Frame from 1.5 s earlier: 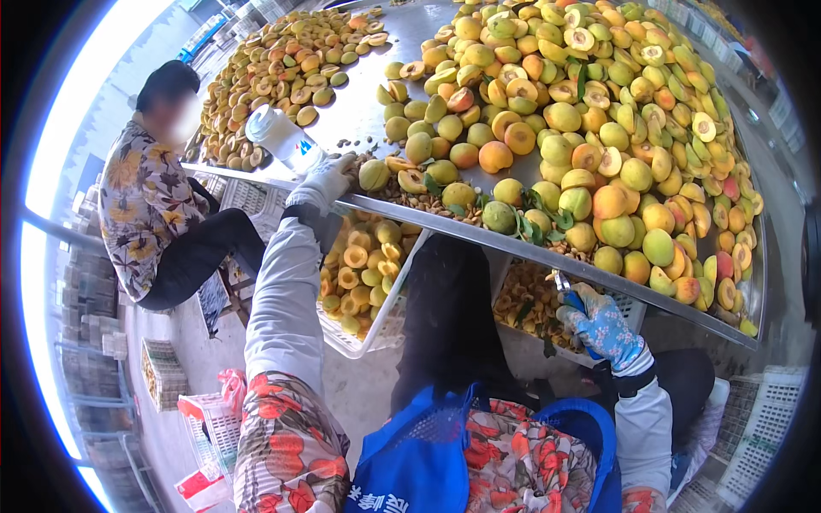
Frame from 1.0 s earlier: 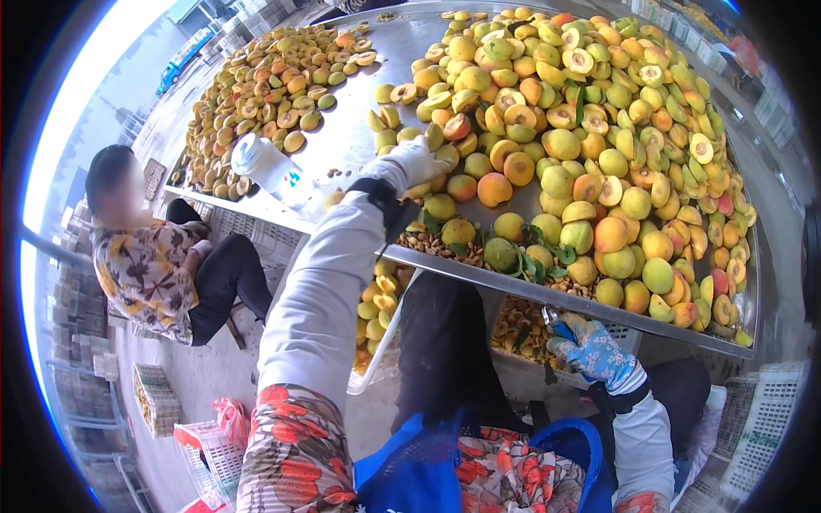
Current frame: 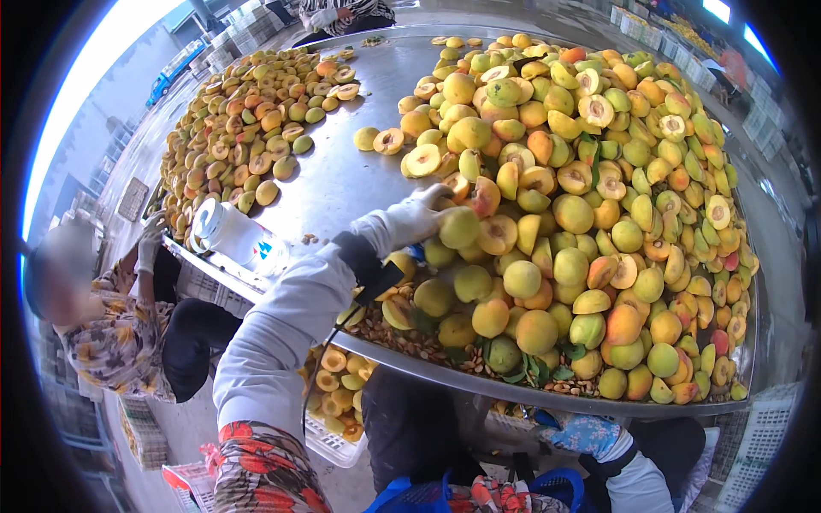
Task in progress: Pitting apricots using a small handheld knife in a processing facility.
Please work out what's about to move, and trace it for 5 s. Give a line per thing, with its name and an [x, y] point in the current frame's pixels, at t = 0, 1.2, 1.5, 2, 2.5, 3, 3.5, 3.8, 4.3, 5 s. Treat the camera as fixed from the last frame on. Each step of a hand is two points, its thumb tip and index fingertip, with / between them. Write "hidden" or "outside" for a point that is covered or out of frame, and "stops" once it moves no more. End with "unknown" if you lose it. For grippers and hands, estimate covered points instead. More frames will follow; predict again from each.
small blue-handled pitting knife: [539, 417] [525, 423] [519, 432] [532, 423] [531, 431] [584, 405] [550, 416] [541, 424] [586, 463] [576, 427]
orange-yellow apricot half: hidden hidden hidden hidden [462, 240] [546, 322] [534, 403] [549, 413] [572, 425] hidden
left hand: [456, 218]/[450, 192] [444, 168]/[445, 169] [508, 179]/[502, 173] [672, 292]/[653, 236] [467, 249]/[459, 219] [546, 338]/[547, 289] [540, 396]/[543, 365] [539, 413]/[552, 381] [570, 427]/[579, 380] [521, 347]/[520, 310]
right hand: [541, 433]/[539, 403] [519, 438]/[516, 407] [517, 450]/[513, 422] [525, 438]/[527, 417] [530, 445]/[528, 419] [568, 425]/[561, 416] [538, 437]/[553, 417] [530, 437]/[539, 419] [593, 441]/[569, 466] [571, 446]/[572, 429]

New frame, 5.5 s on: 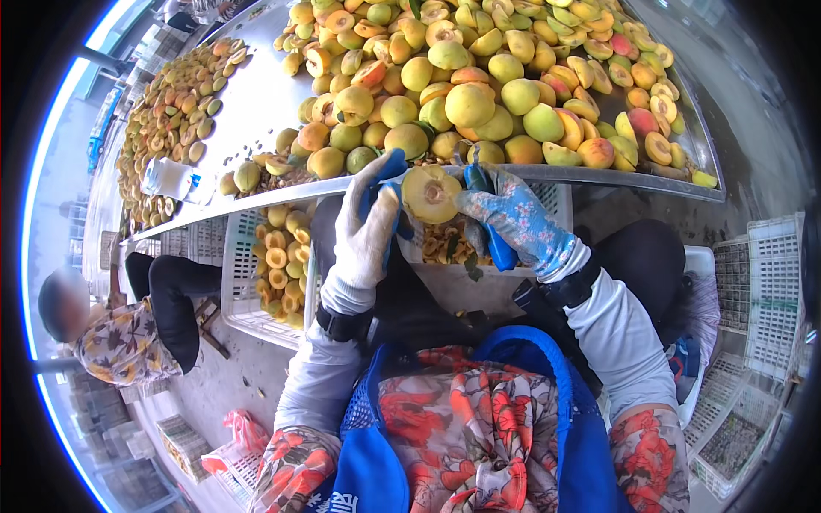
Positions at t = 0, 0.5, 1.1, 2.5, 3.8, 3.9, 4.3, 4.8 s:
small blue-handled pitting knife: [485, 205] [451, 195] [441, 230] [464, 279] [488, 217] [493, 211] [463, 210] [476, 156]
pale green apricot half: [431, 194] [407, 206] [423, 218] [425, 205] hidden hidden hidden hidden
yellow apricot half: [353, 105] [353, 105] [353, 105] [353, 105] [353, 105] [353, 105] [343, 111] [428, 167]
left hand: [403, 193]/[402, 158] [411, 202]/[409, 164] [414, 193]/[436, 174] [417, 200]/[423, 169] [271, 227]/[249, 207] [282, 200]/[254, 174] [351, 131]/[336, 96] [428, 212]/[436, 138]
right hand: [457, 197]/[453, 192] [444, 219]/[449, 184] [435, 248]/[449, 229] [422, 236]/[426, 260] [485, 233]/[497, 218] [484, 231]/[496, 219] [461, 229]/[468, 222] [442, 193]/[452, 132]

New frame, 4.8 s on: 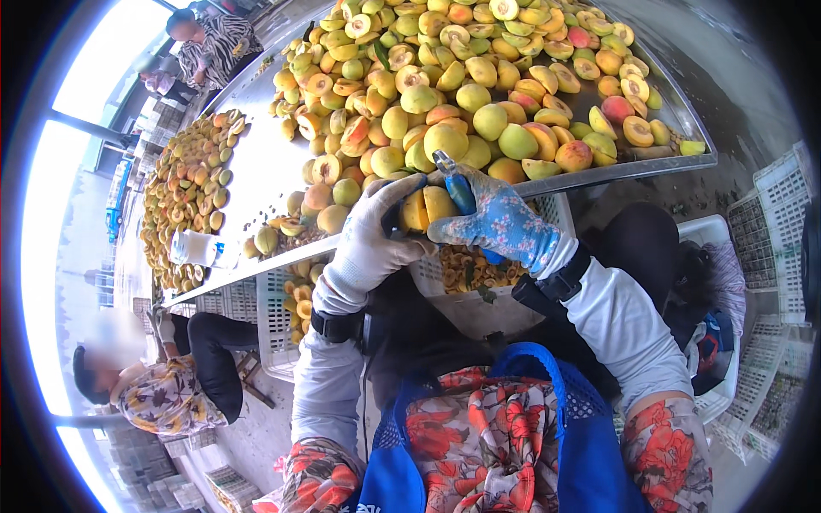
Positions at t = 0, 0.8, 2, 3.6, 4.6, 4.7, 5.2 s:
small blue-handled pitting knife: [458, 190] [436, 222] [427, 252] [499, 249] [446, 234] stops
yellow apricot half: [414, 210] [404, 224] [409, 235] hidden hidden hidden hidden
yellow-green apricot half: [399, 188] [399, 188] [399, 188] [399, 188] [421, 231] [421, 233] [429, 231]
large yellow apricot half: [440, 206] [479, 166] stops
left hand: [427, 248]/[420, 181] [374, 214]/[411, 191] [379, 214]/[415, 200] [301, 268]/[295, 247] [436, 236]/[434, 213] [442, 236]/[439, 211] [424, 225]/[438, 197]
right hand: [433, 230]/[434, 172] [433, 234]/[444, 216] [420, 262]/[427, 247] [496, 264]/[504, 247] [442, 254]/[456, 231] [443, 255]/[457, 232] [446, 257]/[457, 239]

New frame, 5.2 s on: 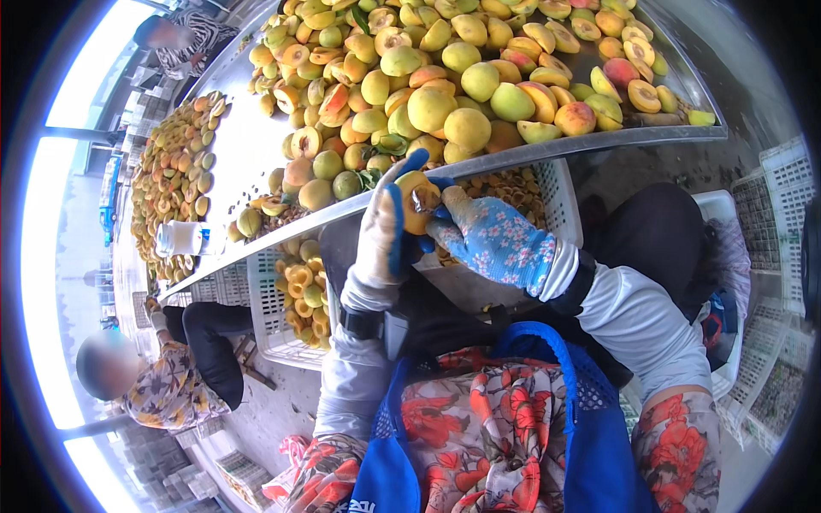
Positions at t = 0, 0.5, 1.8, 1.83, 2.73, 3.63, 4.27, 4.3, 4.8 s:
small blue-handled pitting knife: [437, 210] [472, 257] [541, 172] [537, 173] [447, 222] [444, 236] [480, 269] stops
large yellow apricot half: [467, 130] [467, 130] [472, 126] [472, 130] [422, 218] [424, 209] [432, 216] [434, 215] [440, 215]
left hand: [406, 197]/[424, 165] [414, 192]/[422, 164] [474, 128]/[463, 93] [470, 118]/[457, 90] [388, 186]/[421, 176] [408, 191]/[424, 171] [416, 201]/[447, 184] [418, 200]/[450, 184] [414, 188]/[453, 185]
right hand: [435, 230]/[447, 210] [431, 227]/[438, 250] [520, 141]/[515, 149] [518, 141]/[512, 149] [446, 241]/[459, 219] [436, 249]/[440, 239] [447, 239]/[448, 268] [448, 238]/[449, 266] [457, 239]/[454, 267]

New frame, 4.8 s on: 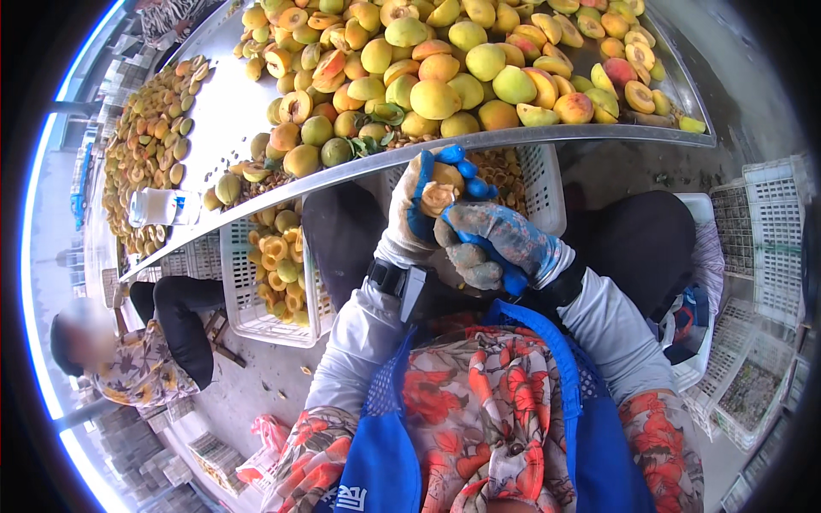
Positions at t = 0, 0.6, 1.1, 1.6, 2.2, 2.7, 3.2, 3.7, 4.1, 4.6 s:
small blue-handled pitting knife: [480, 245] [493, 190] [478, 198] [406, 212] [403, 226] [403, 234] [445, 254] [477, 194] [481, 196] [427, 195]
golden apricot half: [301, 160] [301, 160] [283, 166] [383, 201] [384, 208] [384, 206] [407, 205] [304, 238] hidden hidden
orange blushed apricot half: [285, 137] [285, 137] [285, 137] [285, 137] [285, 137] [285, 137] [285, 137] [285, 137] [284, 140] [310, 174]
left hand: [413, 159]/[452, 159] [287, 189]/[257, 170] [270, 160]/[294, 133] [345, 164]/[397, 167] [358, 179]/[402, 180] [355, 186]/[398, 178] [376, 173]/[425, 182] [283, 221]/[304, 207] [292, 150]/[271, 130] [279, 151]/[328, 147]
right hand: [455, 213]/[450, 241] [482, 202]/[497, 193] [461, 212]/[475, 212] [394, 232]/[414, 211] [393, 243]/[412, 222] [389, 241]/[399, 244] [420, 222]/[417, 250] [460, 205]/[464, 203] [468, 211]/[479, 198] [419, 218]/[430, 197]

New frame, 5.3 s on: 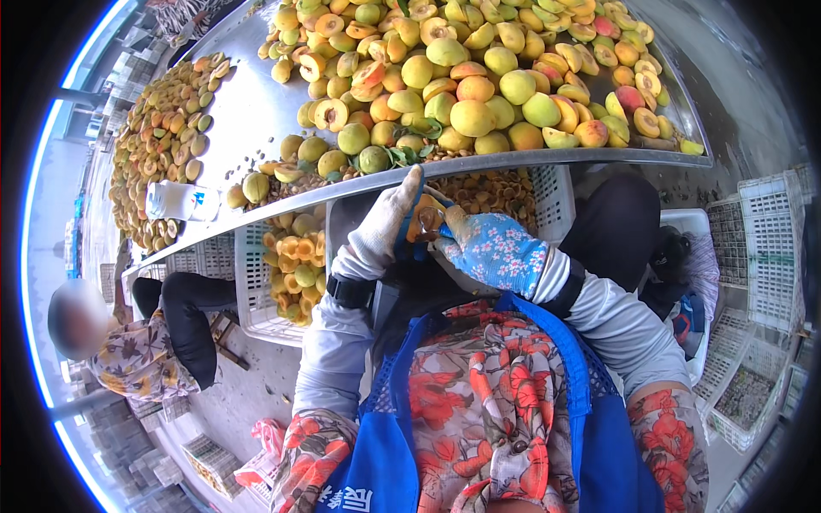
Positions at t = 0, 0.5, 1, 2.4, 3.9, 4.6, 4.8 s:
small blue-handled pitting knife: [443, 231] [453, 237] [497, 247] [453, 247] [493, 201] [472, 197] [471, 199]
orange blushed apricot half: [425, 218] [435, 203] [434, 203] [427, 201] hidden hidden hidden
small yellow apricot half: hidden hidden hidden hidden [324, 120] [440, 196] [439, 191]
left hand: [432, 231]/[435, 168] [416, 189]/[436, 176] [404, 179]/[448, 180] [421, 180]/[428, 173] [335, 120]/[334, 116] [452, 188]/[447, 166] [443, 185]/[439, 166]
right hand: [442, 242]/[455, 222] [436, 242]/[442, 253] [488, 217]/[479, 246] [442, 239]/[440, 253] [479, 205]/[482, 214] [454, 207]/[459, 188] [456, 210]/[460, 196]

